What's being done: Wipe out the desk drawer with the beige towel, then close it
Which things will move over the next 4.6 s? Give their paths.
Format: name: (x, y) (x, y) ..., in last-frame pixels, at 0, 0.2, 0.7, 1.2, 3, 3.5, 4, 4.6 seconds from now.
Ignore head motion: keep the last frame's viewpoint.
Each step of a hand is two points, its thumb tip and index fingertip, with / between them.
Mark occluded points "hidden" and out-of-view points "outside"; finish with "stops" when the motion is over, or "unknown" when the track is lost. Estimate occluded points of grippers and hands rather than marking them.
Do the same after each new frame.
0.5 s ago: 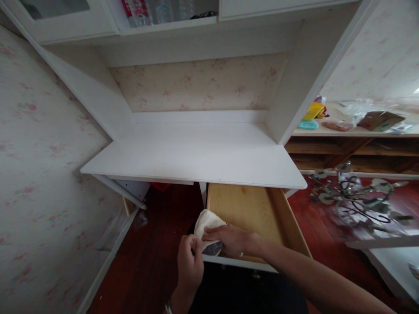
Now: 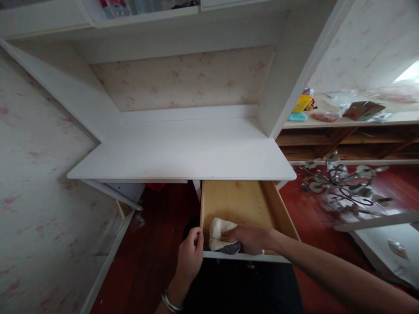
beige patterned towel: (238, 230) (252, 231) (284, 233) (269, 202) hidden hidden hidden (290, 201)
wooden drawer with white front: (242, 218) (239, 219) (240, 220) (245, 222) (241, 218) (243, 212) (240, 189) (233, 187)
left hand: (200, 234)/(203, 234) (210, 233)/(214, 233) (215, 234)/(216, 242) (215, 236)/(213, 245) (216, 249)/(214, 251) (211, 239)/(215, 229) (212, 191)/(211, 177) (195, 167)/(192, 161)

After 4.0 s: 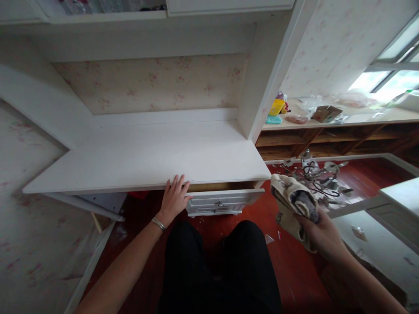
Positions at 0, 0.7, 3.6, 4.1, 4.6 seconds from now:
beige patterned towel: hidden (265, 200) hidden (235, 211) (220, 193)
left hand: (190, 196)/(190, 182) (173, 173)/(171, 166) (173, 172)/(171, 166) unknown

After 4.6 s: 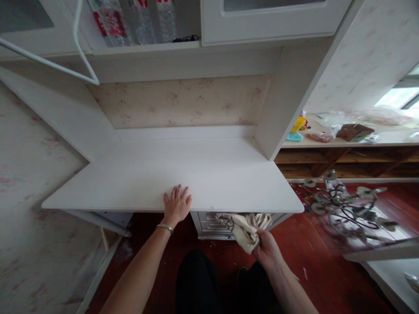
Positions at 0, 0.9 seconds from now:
beige patterned towel: (247, 229) (212, 171)
right hand: (247, 224)/(241, 213) (205, 185)/(206, 175)

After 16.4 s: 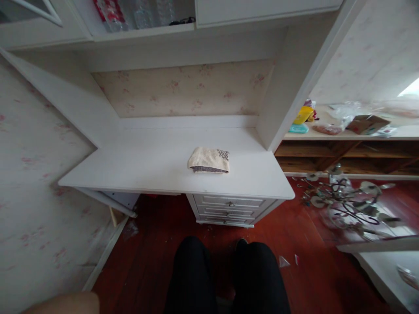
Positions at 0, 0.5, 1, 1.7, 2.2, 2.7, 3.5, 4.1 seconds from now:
beige patterned towel: (209, 160) (209, 160) (209, 160) (208, 159) (209, 159) (208, 159) (222, 169) (244, 186)
wooden drawer with white front: (230, 202) (230, 202) (230, 202) (230, 202) (227, 201) (231, 212) (239, 233) (242, 245)

